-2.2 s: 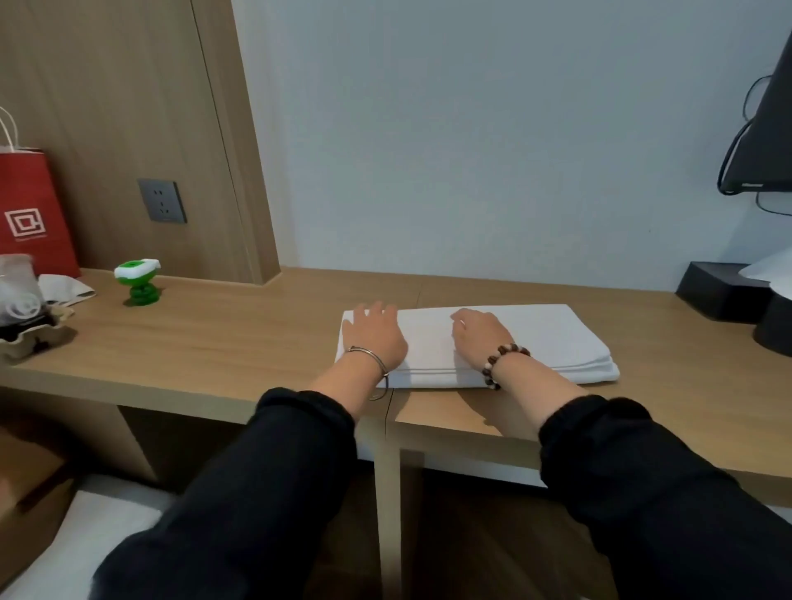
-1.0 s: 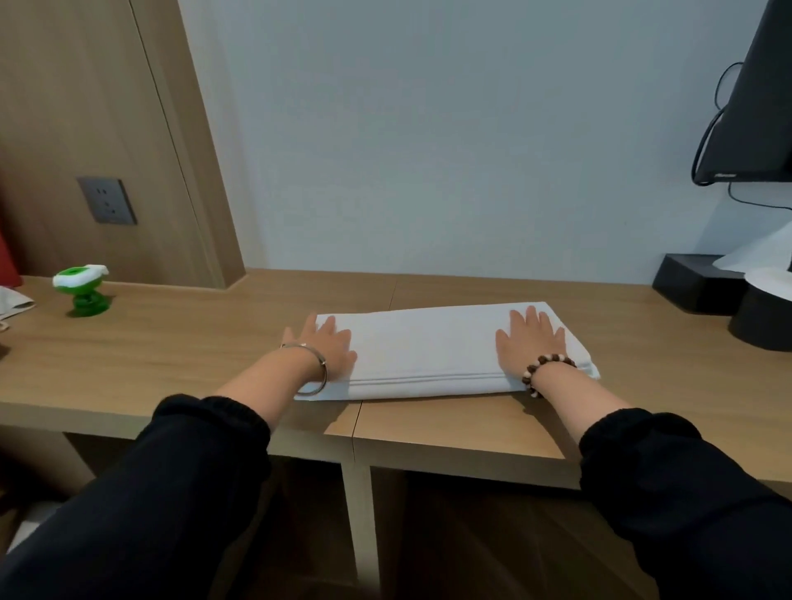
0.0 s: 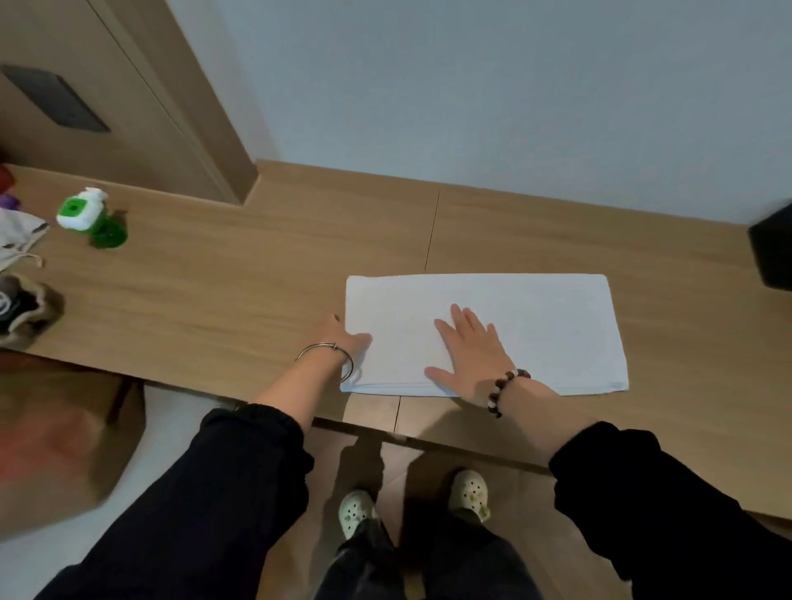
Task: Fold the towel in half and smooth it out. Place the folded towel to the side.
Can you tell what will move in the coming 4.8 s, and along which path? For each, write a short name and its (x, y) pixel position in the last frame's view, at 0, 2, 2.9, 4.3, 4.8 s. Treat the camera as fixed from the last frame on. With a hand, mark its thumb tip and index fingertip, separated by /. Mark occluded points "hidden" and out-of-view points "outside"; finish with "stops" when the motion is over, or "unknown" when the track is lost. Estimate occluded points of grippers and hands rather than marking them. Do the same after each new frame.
folded white towel: (485, 332) (369, 242) (126, 400) outside outside
left hand: (365, 337)/(346, 332) (324, 246)/(335, 228) (62, 418)/(76, 391) outside outside
right hand: (427, 363)/(438, 313) (450, 175)/(443, 182) (181, 352)/(188, 332) outside outside

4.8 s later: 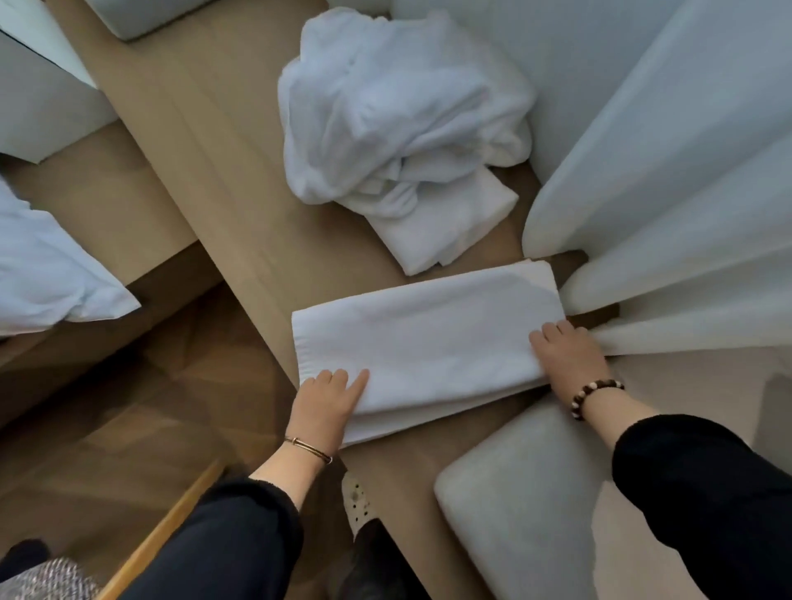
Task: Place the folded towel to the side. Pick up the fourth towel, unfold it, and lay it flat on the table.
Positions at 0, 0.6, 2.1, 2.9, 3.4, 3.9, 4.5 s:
left hand: (314, 426)/(350, 384) (338, 448)/(371, 398) (395, 333)/(394, 300) (401, 341)/(388, 303) (376, 348)/(359, 308) (392, 219)/(406, 143) (362, 113)/(341, 43)
right hand: (556, 356)/(543, 345) (574, 355)/(559, 342) (443, 302)/(436, 285) (482, 288)/(491, 255) (483, 307)/(489, 273) (493, 195)/(519, 136) (405, 91)/(486, 74)

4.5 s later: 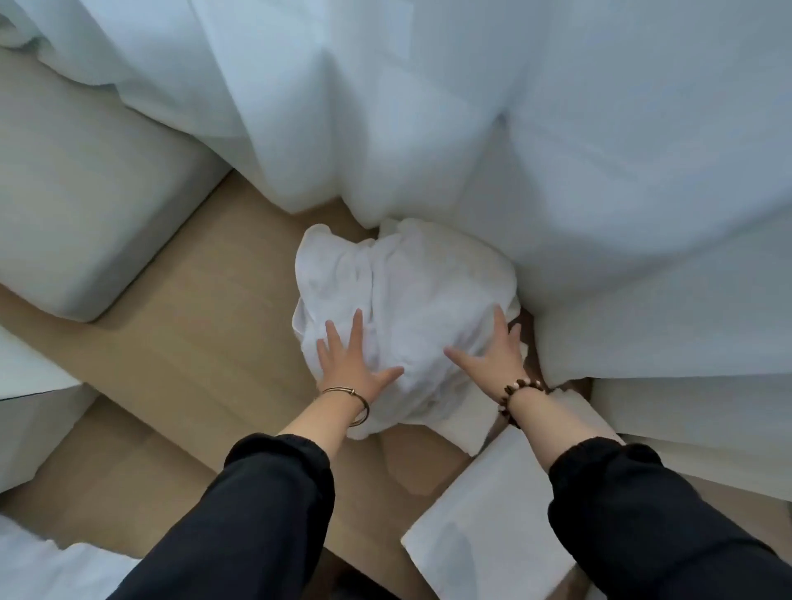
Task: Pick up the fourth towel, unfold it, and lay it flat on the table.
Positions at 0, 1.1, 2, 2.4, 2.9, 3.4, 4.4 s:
large loose white towel: (408, 315) (422, 278) hidden hidden hidden hidden hidden
left hand: (402, 367)/(356, 308) (380, 287)/(392, 252) unknown
right hand: (441, 350)/(493, 302) (466, 282)/(500, 252) unknown

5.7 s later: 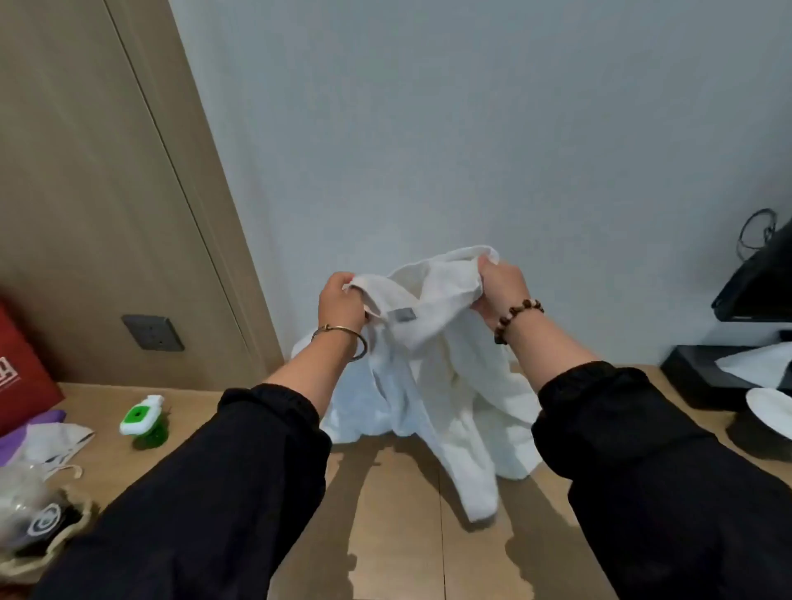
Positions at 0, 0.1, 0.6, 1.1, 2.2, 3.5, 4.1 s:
large loose white towel: (427, 365) (428, 346) (439, 391) (427, 455) (354, 331) (435, 446) (434, 441)
left hand: (355, 291)/(364, 282) (360, 242)/(365, 222) (314, 214)/(314, 185) (366, 416)/(365, 410) (234, 231)/(238, 201) (386, 398)/(387, 354) (399, 368)/(405, 352)
right hand: (476, 259)/(464, 267) (486, 189)/(472, 207) (484, 220)/(512, 210) (423, 456)/(437, 413) (364, 183)/(360, 180) (480, 374)/(480, 344) (475, 365)/(477, 366)

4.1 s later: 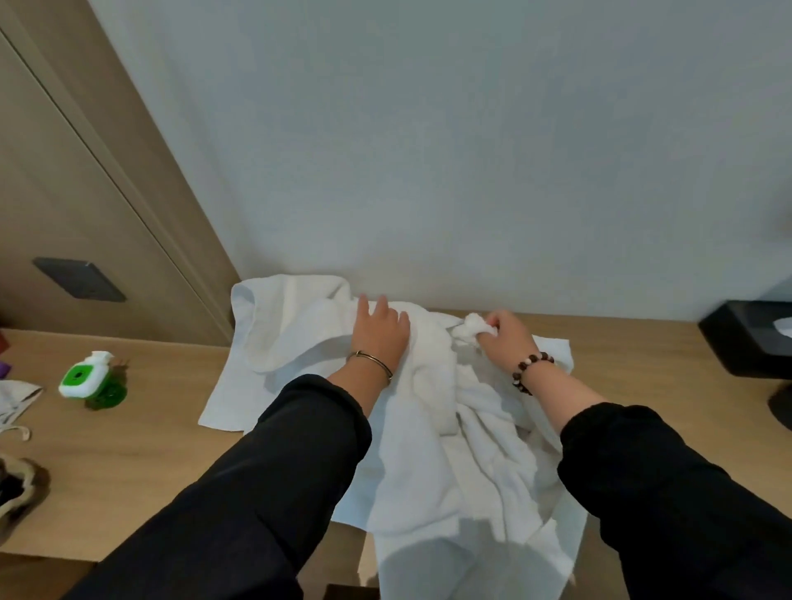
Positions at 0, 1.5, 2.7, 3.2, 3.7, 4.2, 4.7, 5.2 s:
large loose white towel: (427, 421) (435, 451) (442, 470) (444, 474) (440, 473) (426, 476) (418, 465) (407, 460)
left hand: (388, 333)/(397, 312) (429, 291)/(424, 299) (441, 314)/(439, 305) (415, 278)/(411, 289) (425, 285)/(422, 283) (399, 275)/(391, 269) (386, 248)/(372, 247) (398, 284)/(385, 281)
right hand: (482, 331)/(484, 333) (472, 288)/(483, 304) (462, 317)/(455, 323) (446, 361)/(449, 362) (450, 360)/(453, 366) (445, 379)/(459, 394) (462, 341)/(457, 370) (441, 390)/(458, 401)

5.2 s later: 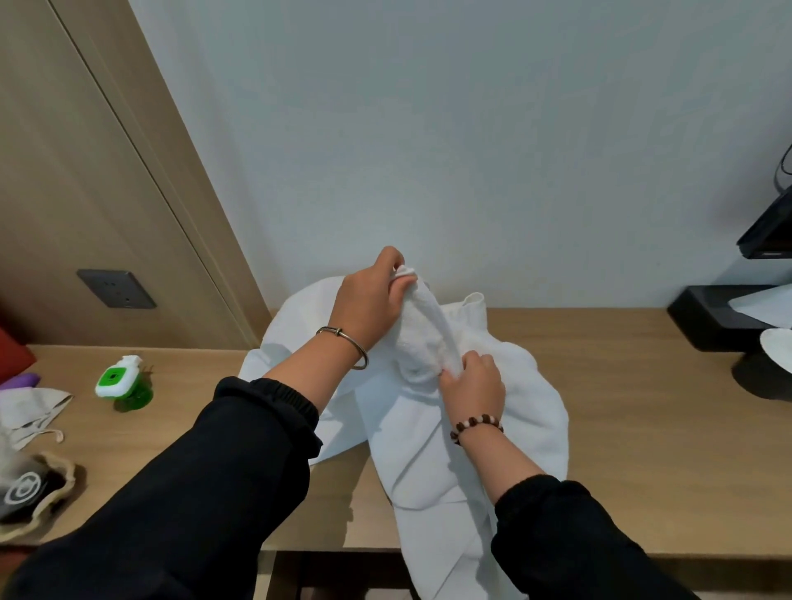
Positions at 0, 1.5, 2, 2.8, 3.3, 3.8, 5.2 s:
large loose white towel: (421, 421) (445, 475) outside outside (402, 514) (390, 431) (410, 459)
left hand: (407, 269)/(395, 267) (388, 440)/(384, 442) (337, 562)/(317, 574) (276, 439)/(278, 440) (304, 327)/(297, 339) (275, 294)/(276, 300) (427, 409)/(408, 381)
right hand: (445, 366)/(460, 373) (486, 404)/(492, 410) outside (432, 524)/(441, 543) (473, 366)/(473, 381) (425, 301)/(415, 302) (446, 397)/(463, 365)

